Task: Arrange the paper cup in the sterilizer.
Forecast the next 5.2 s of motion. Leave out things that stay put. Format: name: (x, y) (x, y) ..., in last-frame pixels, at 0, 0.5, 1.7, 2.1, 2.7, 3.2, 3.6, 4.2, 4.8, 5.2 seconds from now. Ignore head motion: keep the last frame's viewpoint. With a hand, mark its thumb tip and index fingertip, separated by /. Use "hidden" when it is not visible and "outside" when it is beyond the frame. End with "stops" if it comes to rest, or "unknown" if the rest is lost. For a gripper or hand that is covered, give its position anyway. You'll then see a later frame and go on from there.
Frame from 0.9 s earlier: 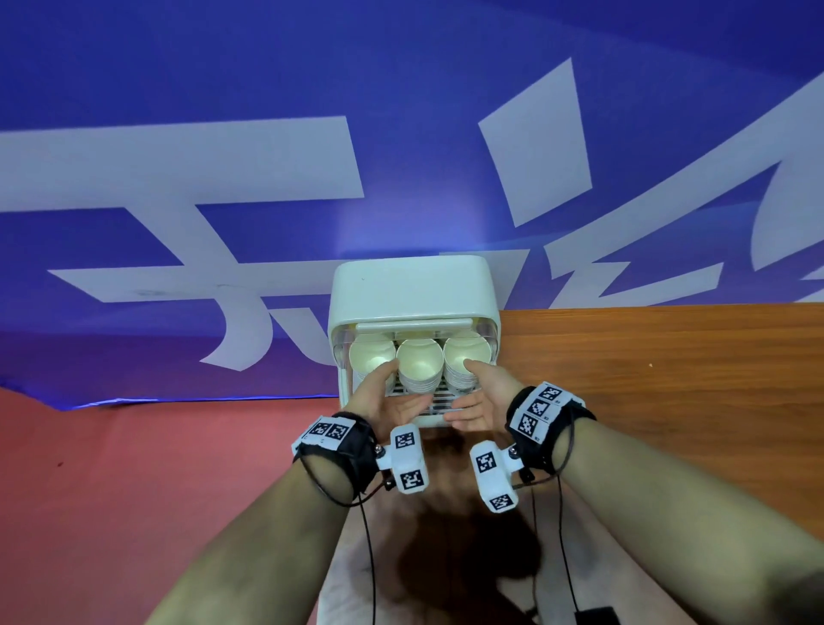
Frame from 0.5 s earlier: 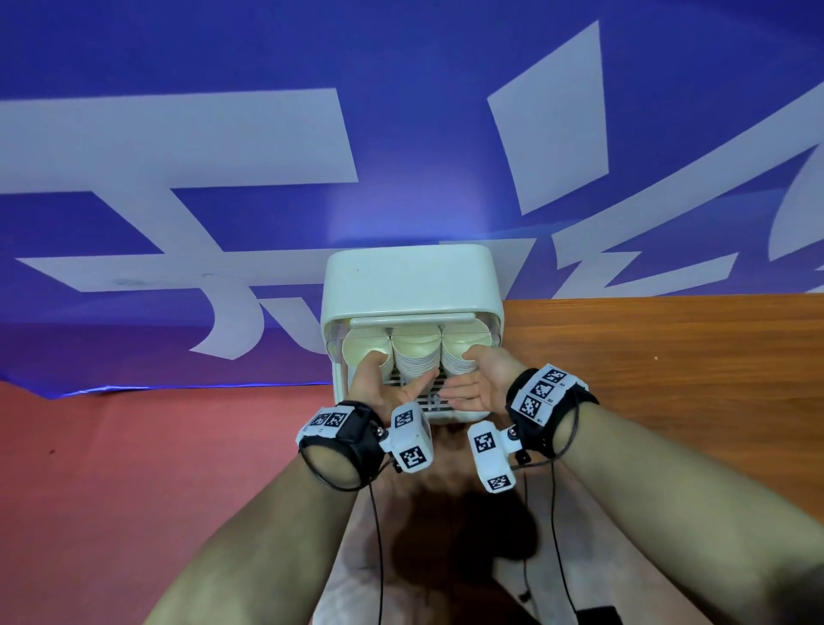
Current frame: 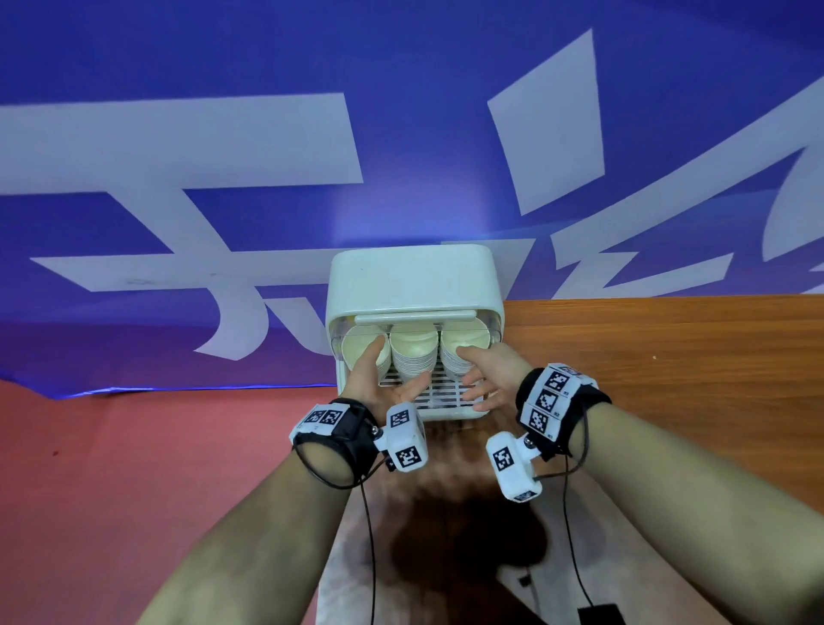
stack of white paper cups: (413, 349) (411, 354) (415, 360) (415, 397) (422, 366) (416, 352) (414, 352) (420, 350) stops
left hand: (395, 335)/(387, 364) (417, 379)/(416, 364) (372, 360)/(382, 375) (367, 366)/(378, 366) (361, 374)/(369, 369) (362, 374)/(371, 369) (362, 375)/(373, 371) (370, 368)/(379, 369) (350, 338)/(349, 336) (373, 345)/(373, 315)
right hand: (454, 350)/(464, 362) (466, 359)/(469, 364) (479, 359)/(486, 362) (442, 401)/(420, 376) (453, 367)/(447, 372) (439, 355)/(432, 327) (429, 371)/(442, 391) (441, 370)/(449, 383) (463, 330)/(456, 319) (478, 332)/(460, 308)

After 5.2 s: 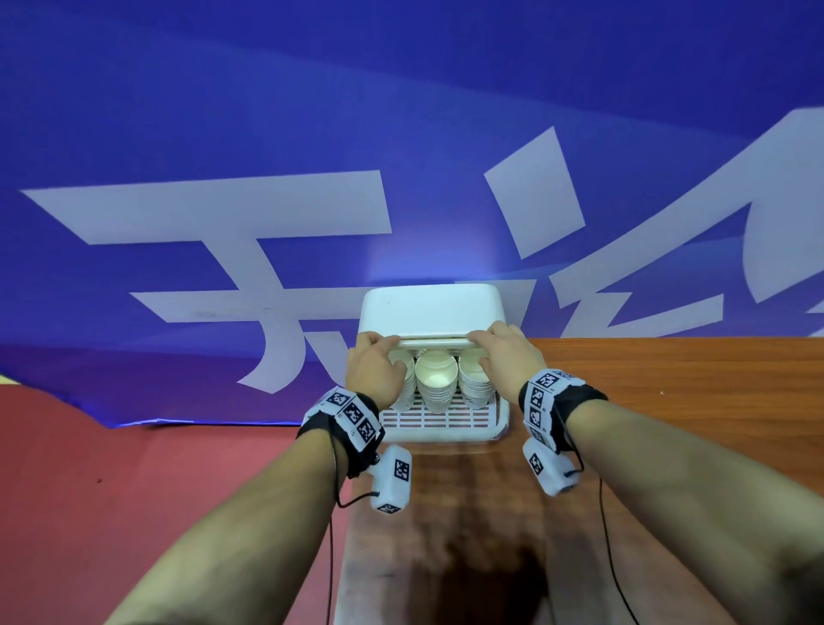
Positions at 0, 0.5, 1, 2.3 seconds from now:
clear sterilizer door: (433, 343) (434, 368) (434, 388) (435, 385)
left hand: (395, 363)/(396, 339) (385, 396)/(389, 384) (394, 438)/(400, 429) (406, 418)/(371, 418)
right hand: (485, 355)/(470, 335) (491, 391)/(477, 386) (491, 438)/(475, 425) (485, 419)/(506, 416)

